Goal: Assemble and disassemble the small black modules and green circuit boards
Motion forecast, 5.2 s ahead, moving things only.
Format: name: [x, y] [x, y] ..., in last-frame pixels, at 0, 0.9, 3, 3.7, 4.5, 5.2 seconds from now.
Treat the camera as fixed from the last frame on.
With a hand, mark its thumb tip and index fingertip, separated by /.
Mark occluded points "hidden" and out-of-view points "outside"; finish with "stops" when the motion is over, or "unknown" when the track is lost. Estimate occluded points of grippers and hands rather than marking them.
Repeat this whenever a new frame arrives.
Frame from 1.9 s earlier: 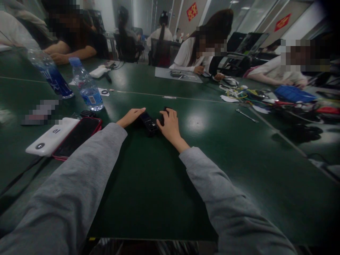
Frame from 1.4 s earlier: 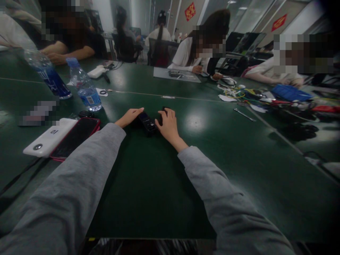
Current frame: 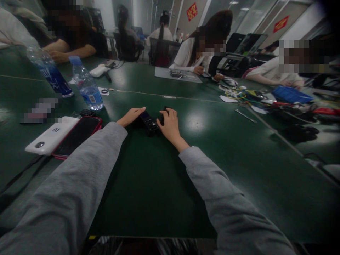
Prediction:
small black module casing: [163, 117] [163, 117] hidden [163, 124] [177, 122] [181, 122]

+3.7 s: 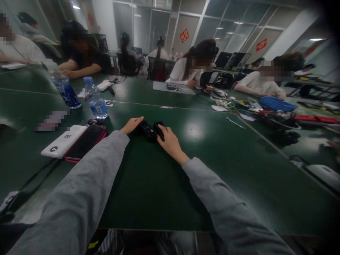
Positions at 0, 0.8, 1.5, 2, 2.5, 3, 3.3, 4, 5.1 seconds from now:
small black module casing: [160, 130] [173, 129] stops
right hand: [160, 137]/[160, 126] [171, 131]/[173, 123] [147, 146]/[144, 135] [155, 139]/[151, 134] [154, 140]/[150, 136] [153, 142]/[148, 133] stops

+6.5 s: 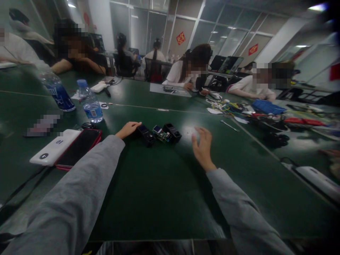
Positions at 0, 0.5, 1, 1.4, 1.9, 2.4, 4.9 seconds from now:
green circuit board with small screen: [161, 133] [161, 133] [161, 133] [161, 138] [219, 162] [309, 200] hidden
right hand: [194, 135]/[196, 126] [173, 136]/[172, 128] [169, 139]/[169, 127] [165, 149]/[162, 141] unknown

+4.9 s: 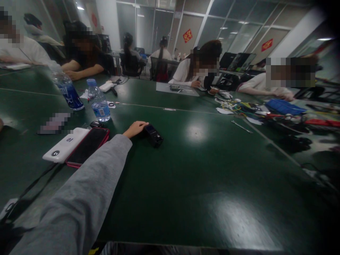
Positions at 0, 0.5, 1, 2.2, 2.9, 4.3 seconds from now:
small black module casing: [153, 135] [153, 135] [153, 135] [155, 137] [162, 132] [160, 132]
small black module casing: hidden hidden [238, 167] [165, 125] stops

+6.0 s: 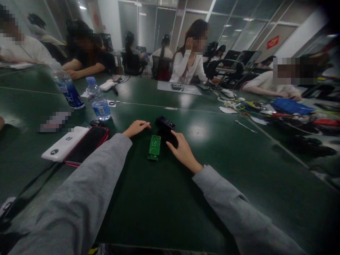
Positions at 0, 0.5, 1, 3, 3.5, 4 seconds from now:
small black module casing: [168, 137] [216, 155] [302, 186] [302, 186] [302, 186] [253, 182]
green circuit board with small screen: [155, 147] [155, 147] [155, 147] hidden hidden [262, 173]

